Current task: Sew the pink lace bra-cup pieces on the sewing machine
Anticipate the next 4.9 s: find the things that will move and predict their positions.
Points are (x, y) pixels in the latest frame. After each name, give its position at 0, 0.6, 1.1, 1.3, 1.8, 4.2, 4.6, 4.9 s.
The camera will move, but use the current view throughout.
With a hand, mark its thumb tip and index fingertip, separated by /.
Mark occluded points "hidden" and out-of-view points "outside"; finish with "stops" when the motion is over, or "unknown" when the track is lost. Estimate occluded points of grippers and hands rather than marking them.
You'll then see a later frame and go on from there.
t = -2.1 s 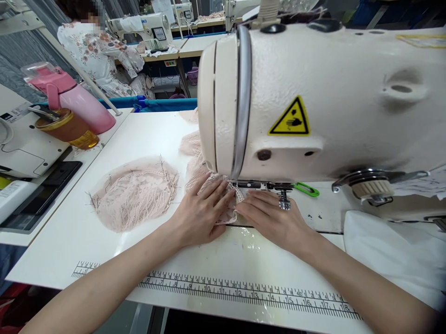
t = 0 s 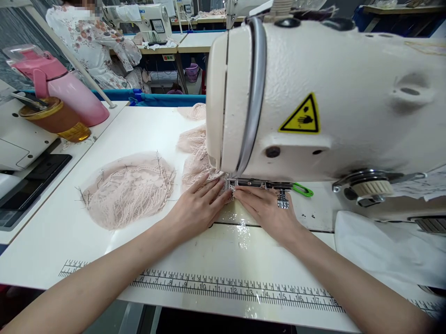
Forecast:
pink lace bra-cup piece: (128, 192) (128, 192) (128, 192) (128, 192) (128, 192) outside (174, 259) (223, 260)
left hand: (223, 204)/(231, 191) (219, 204)/(232, 194) (221, 205)/(231, 190) (222, 204)/(230, 189) (223, 202)/(227, 187) outside (141, 206)/(151, 208) (221, 214)/(226, 207)
right hand: (244, 193)/(236, 195) (244, 191)/(237, 191) (239, 202)/(236, 197) (238, 203)/(235, 197) (236, 202)/(234, 191) (246, 196)/(239, 186) (248, 192)/(243, 186) (262, 189)/(248, 187)

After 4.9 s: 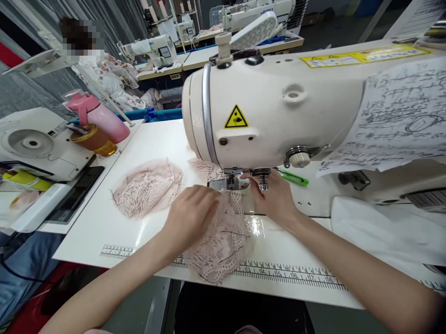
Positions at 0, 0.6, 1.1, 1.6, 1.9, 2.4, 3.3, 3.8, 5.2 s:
pink lace bra-cup piece: (220, 237) (217, 223) (217, 220) (217, 220) (218, 219) (213, 210) (218, 198) (217, 192) (220, 191)
left hand: (217, 200)/(223, 196) (228, 198)/(232, 184) (228, 197)/(231, 183) (227, 195)/(231, 183) (227, 195)/(232, 183) (211, 255)/(215, 248) (215, 202)/(220, 210) (210, 206)/(220, 206) (221, 207)/(228, 202)
right hand: (254, 179)/(243, 179) (243, 189)/(233, 185) (237, 189)/(229, 179) (250, 191)/(232, 182) (251, 188)/(238, 187) (242, 207)/(238, 213) (236, 207)/(231, 210) (234, 207)/(226, 212) (242, 193)/(234, 198)

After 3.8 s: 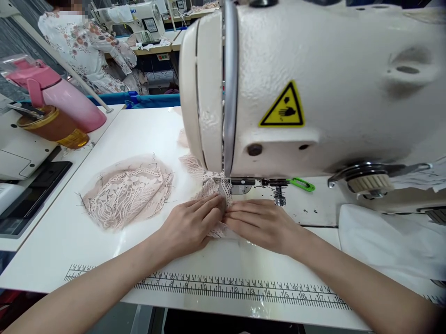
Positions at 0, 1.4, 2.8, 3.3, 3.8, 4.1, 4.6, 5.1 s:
pink lace bra-cup piece: (215, 199) (218, 200) (215, 191) (213, 188) (211, 186) (209, 183) (206, 179) (204, 176)
left hand: (207, 218)/(219, 217) (221, 219)/(228, 213) (217, 211)/(228, 192) (219, 212)/(230, 193) (222, 209)/(233, 197) (217, 206)/(226, 199) (211, 207)/(223, 194) (214, 206)/(225, 190)
right hand: (236, 218)/(226, 224) (247, 205)/(237, 209) (240, 200)/(230, 202) (250, 195)/(237, 198) (244, 196)/(236, 193) (243, 198)/(230, 198) (234, 204)/(226, 207) (236, 202)/(227, 207)

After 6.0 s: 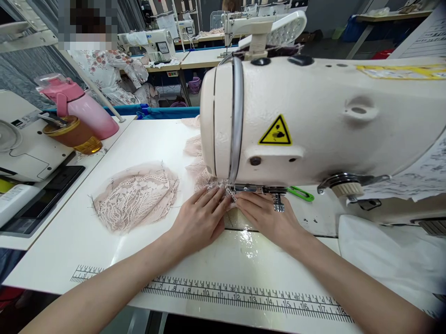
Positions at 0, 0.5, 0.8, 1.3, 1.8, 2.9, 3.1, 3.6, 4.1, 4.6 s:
left hand: (225, 215)/(231, 199) (226, 215)/(235, 201) (221, 210)/(229, 204) (215, 208)/(222, 206) (219, 210)/(221, 213) (222, 217)/(233, 200) (222, 217)/(233, 201) (221, 216)/(232, 199) (222, 213)/(233, 197) (224, 212)/(232, 199)
right hand: (248, 203)/(236, 201) (253, 200)/(238, 200) (246, 200)/(239, 201) (235, 207)/(229, 207) (236, 209)/(230, 212) (236, 211)/(229, 215) (235, 211)/(229, 215) (238, 211)/(228, 216) (241, 207)/(231, 213) (246, 204)/(238, 208)

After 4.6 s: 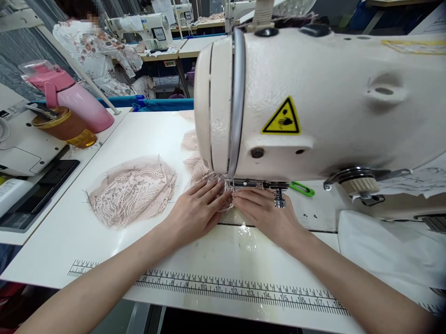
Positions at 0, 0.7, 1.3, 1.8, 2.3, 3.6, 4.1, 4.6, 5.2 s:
pink lace bra-cup piece: (208, 181) (202, 174) (202, 176) (202, 175) (200, 173) (200, 169) (203, 170) (207, 172) (207, 172)
pink lace bra-cup piece: (132, 193) (132, 193) (132, 193) (132, 193) (132, 193) (132, 193) (132, 193) (129, 195) (201, 223)
left hand: (222, 207)/(231, 193) (224, 207)/(233, 191) (222, 209)/(229, 195) (220, 206)/(227, 192) (221, 206)/(228, 192) (221, 204)/(227, 185) unknown
right hand: (245, 199)/(237, 203) (245, 195)/(232, 194) (236, 207)/(232, 197) (234, 205)/(231, 192) (234, 204)/(233, 192) (242, 197)/(241, 191) (248, 193)/(246, 189) unknown

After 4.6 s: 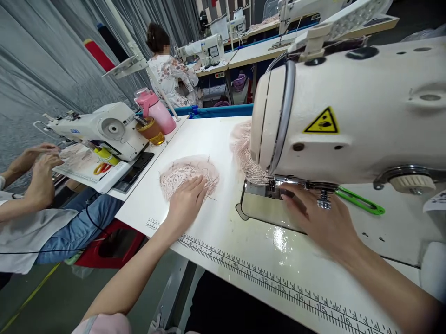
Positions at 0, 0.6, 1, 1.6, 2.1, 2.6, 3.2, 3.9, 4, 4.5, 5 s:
pink lace bra-cup piece: (188, 179) (243, 207) (239, 210) (249, 215) (251, 218) (258, 213) (268, 235) (258, 231) (257, 227) (251, 212) (247, 208)
left hand: (206, 187)/(206, 179) (238, 215)/(248, 205) (233, 172)/(227, 176) (226, 183)/(228, 179) (234, 191)/(232, 188) (175, 161)/(171, 162) (260, 228)/(253, 227) (261, 213)/(275, 198) (263, 211)/(274, 195) (260, 204)/(273, 192) (258, 203)/(272, 191)

